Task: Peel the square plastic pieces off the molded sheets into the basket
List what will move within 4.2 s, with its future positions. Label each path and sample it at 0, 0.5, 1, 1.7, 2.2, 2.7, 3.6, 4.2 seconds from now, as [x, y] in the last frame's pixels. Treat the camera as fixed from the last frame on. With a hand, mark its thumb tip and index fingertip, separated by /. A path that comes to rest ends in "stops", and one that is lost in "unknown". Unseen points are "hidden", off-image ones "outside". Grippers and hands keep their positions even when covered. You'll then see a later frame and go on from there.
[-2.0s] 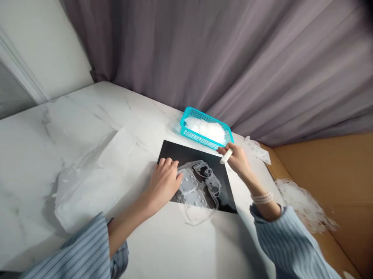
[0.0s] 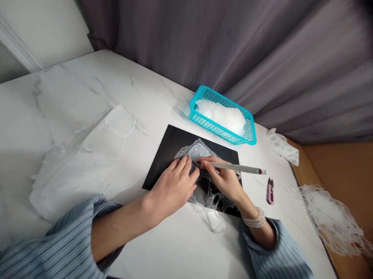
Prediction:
white-handled craft knife: [232, 167] [225, 169] [225, 176] [202, 191] [348, 197] [340, 184] [329, 179] [356, 132]
mostly stripped translucent molded sheet: [201, 182] [201, 182] [201, 182] [201, 182] [191, 193] [203, 206] stops
translucent square plastic piece: [198, 151] [198, 151] [198, 151] [199, 151] [282, 168] [243, 173] [236, 174] [257, 108]
left hand: [196, 181]/[197, 167] [194, 182]/[196, 167] [193, 182]/[195, 168] [190, 182]/[191, 164] [190, 180]/[194, 163] [189, 172]/[204, 175] [221, 178]/[231, 169] [198, 155]/[202, 148]
right hand: [203, 162]/[197, 160] [198, 162]/[191, 162] [199, 165]/[192, 164] [195, 167]/[187, 160] [310, 168]/[305, 166] [313, 164]/[296, 158] [299, 162]/[278, 157] [297, 100]/[284, 97]

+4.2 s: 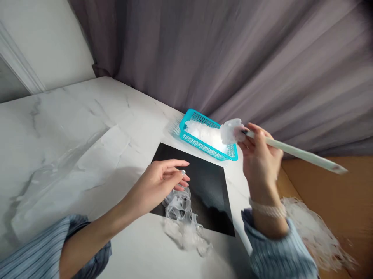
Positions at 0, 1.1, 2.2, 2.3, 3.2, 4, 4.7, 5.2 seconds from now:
white-handled craft knife: [294, 152] hidden [223, 194] [212, 192] [198, 221] [178, 223] [266, 190] [233, 201]
mostly stripped translucent molded sheet: [182, 217] [206, 205] [187, 185] [189, 184] [189, 184] [189, 184] [193, 190] [204, 199]
translucent square plastic piece: hidden [190, 197] [176, 177] [171, 176] [171, 176] [171, 176] [220, 174] [174, 189]
left hand: [185, 171]/[189, 164] [187, 172]/[187, 175] [157, 200]/[170, 185] [154, 204]/[168, 187] [153, 208]/[165, 189] [160, 209]/[165, 188] [166, 202]/[168, 188] [188, 182]/[186, 185]

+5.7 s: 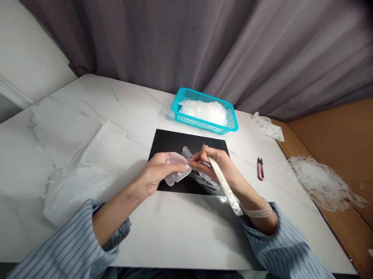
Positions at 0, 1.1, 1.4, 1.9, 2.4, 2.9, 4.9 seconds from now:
white-handled craft knife: [223, 183] [253, 197] [253, 172] [253, 188] [252, 175] [260, 175] [333, 162]
mostly stripped translucent molded sheet: [199, 172] [199, 172] [199, 172] [199, 172] [199, 172] [199, 172] outside
translucent square plastic piece: [177, 168] [183, 163] [188, 163] [193, 168] [195, 165] [196, 164] hidden
left hand: [191, 167]/[187, 165] [187, 157]/[192, 151] [188, 163]/[190, 155] [190, 173]/[192, 164] [190, 170]/[192, 166] [187, 166]/[192, 162] unknown
right hand: [191, 164]/[209, 165] [200, 158]/[223, 169] [205, 152]/[225, 158] [204, 159]/[227, 162] [208, 155]/[229, 158] [209, 154]/[230, 157] [331, 152]/[337, 157]

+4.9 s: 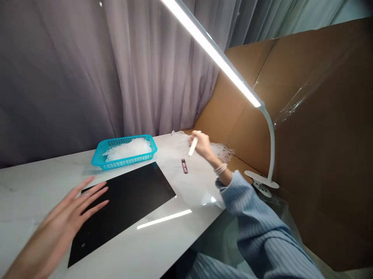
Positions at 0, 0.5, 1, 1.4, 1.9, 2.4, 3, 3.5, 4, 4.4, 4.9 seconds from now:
white-handled craft knife: [193, 146] [167, 163] [131, 187] [57, 198] [83, 184] [138, 159] [126, 175] [160, 213] [158, 190] [158, 163] [152, 168]
translucent molded sheet of eight squares: outside outside outside outside [50, 232] [86, 188] [129, 201] [121, 206] [121, 201] [125, 206] [121, 206]
translucent square plastic piece: hidden hidden hidden hidden hidden hidden hidden [146, 181] [139, 176] stops
translucent square plastic piece: hidden hidden hidden hidden hidden hidden hidden [147, 197] [145, 186] [153, 182] hidden

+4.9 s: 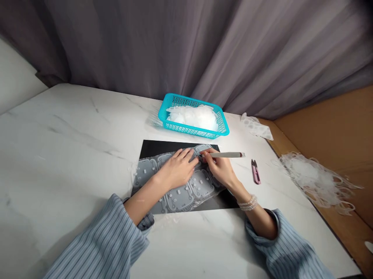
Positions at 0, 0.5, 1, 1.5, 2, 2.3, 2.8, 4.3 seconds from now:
white-handled craft knife: [223, 155] [220, 160] [209, 168] [285, 152] [286, 166] [249, 177] [231, 187] [276, 192]
translucent square plastic piece: [202, 151] [202, 151] [202, 151] [239, 145] [223, 159] [206, 175] [204, 168] [218, 165]
left hand: [193, 167]/[198, 159] [193, 167]/[197, 160] [193, 167]/[197, 156] [192, 167]/[199, 156] [205, 151]/[213, 159] [216, 168]/[213, 169] [217, 168]/[212, 169] [208, 160]/[218, 152]
right hand: [205, 152]/[202, 156] [203, 155]/[201, 161] [201, 158]/[194, 155] [253, 147]/[246, 146] [260, 153]/[244, 146] [225, 157]/[238, 166] [218, 168]/[228, 174] [235, 162]/[252, 176]

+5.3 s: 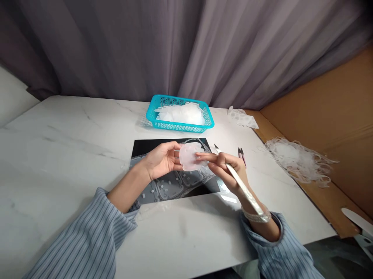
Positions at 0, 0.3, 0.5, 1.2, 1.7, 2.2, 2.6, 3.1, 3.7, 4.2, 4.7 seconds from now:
white-handled craft knife: [240, 182] [246, 183] [247, 182] [215, 176] [219, 104] [227, 170] [224, 172] [217, 183] [257, 168] [285, 190] [236, 182]
translucent square plastic piece: [192, 157] [193, 158] [193, 158] [188, 151] [192, 114] hidden hidden hidden hidden hidden hidden
translucent square plastic piece: [197, 170] [197, 170] [197, 170] [197, 170] [197, 170] [197, 170] [197, 170] [197, 170] [224, 164] [225, 185] [207, 171]
left hand: [183, 146]/[195, 148] [183, 145]/[195, 146] [185, 151]/[197, 146] [177, 141]/[183, 140] [184, 162]/[190, 158] [192, 182]/[202, 170] [192, 184]/[201, 172] [191, 182]/[199, 172] [190, 182]/[201, 169] [202, 157]/[213, 169] [204, 171]/[201, 162]
right hand: [209, 162]/[226, 173] [213, 164]/[227, 170] [214, 165]/[228, 171] [200, 156]/[210, 164] [206, 99]/[205, 107] [206, 164]/[203, 166] [205, 166]/[202, 169] [204, 172]/[198, 170] [238, 161]/[233, 157] [245, 167]/[233, 162] [204, 166]/[221, 171]

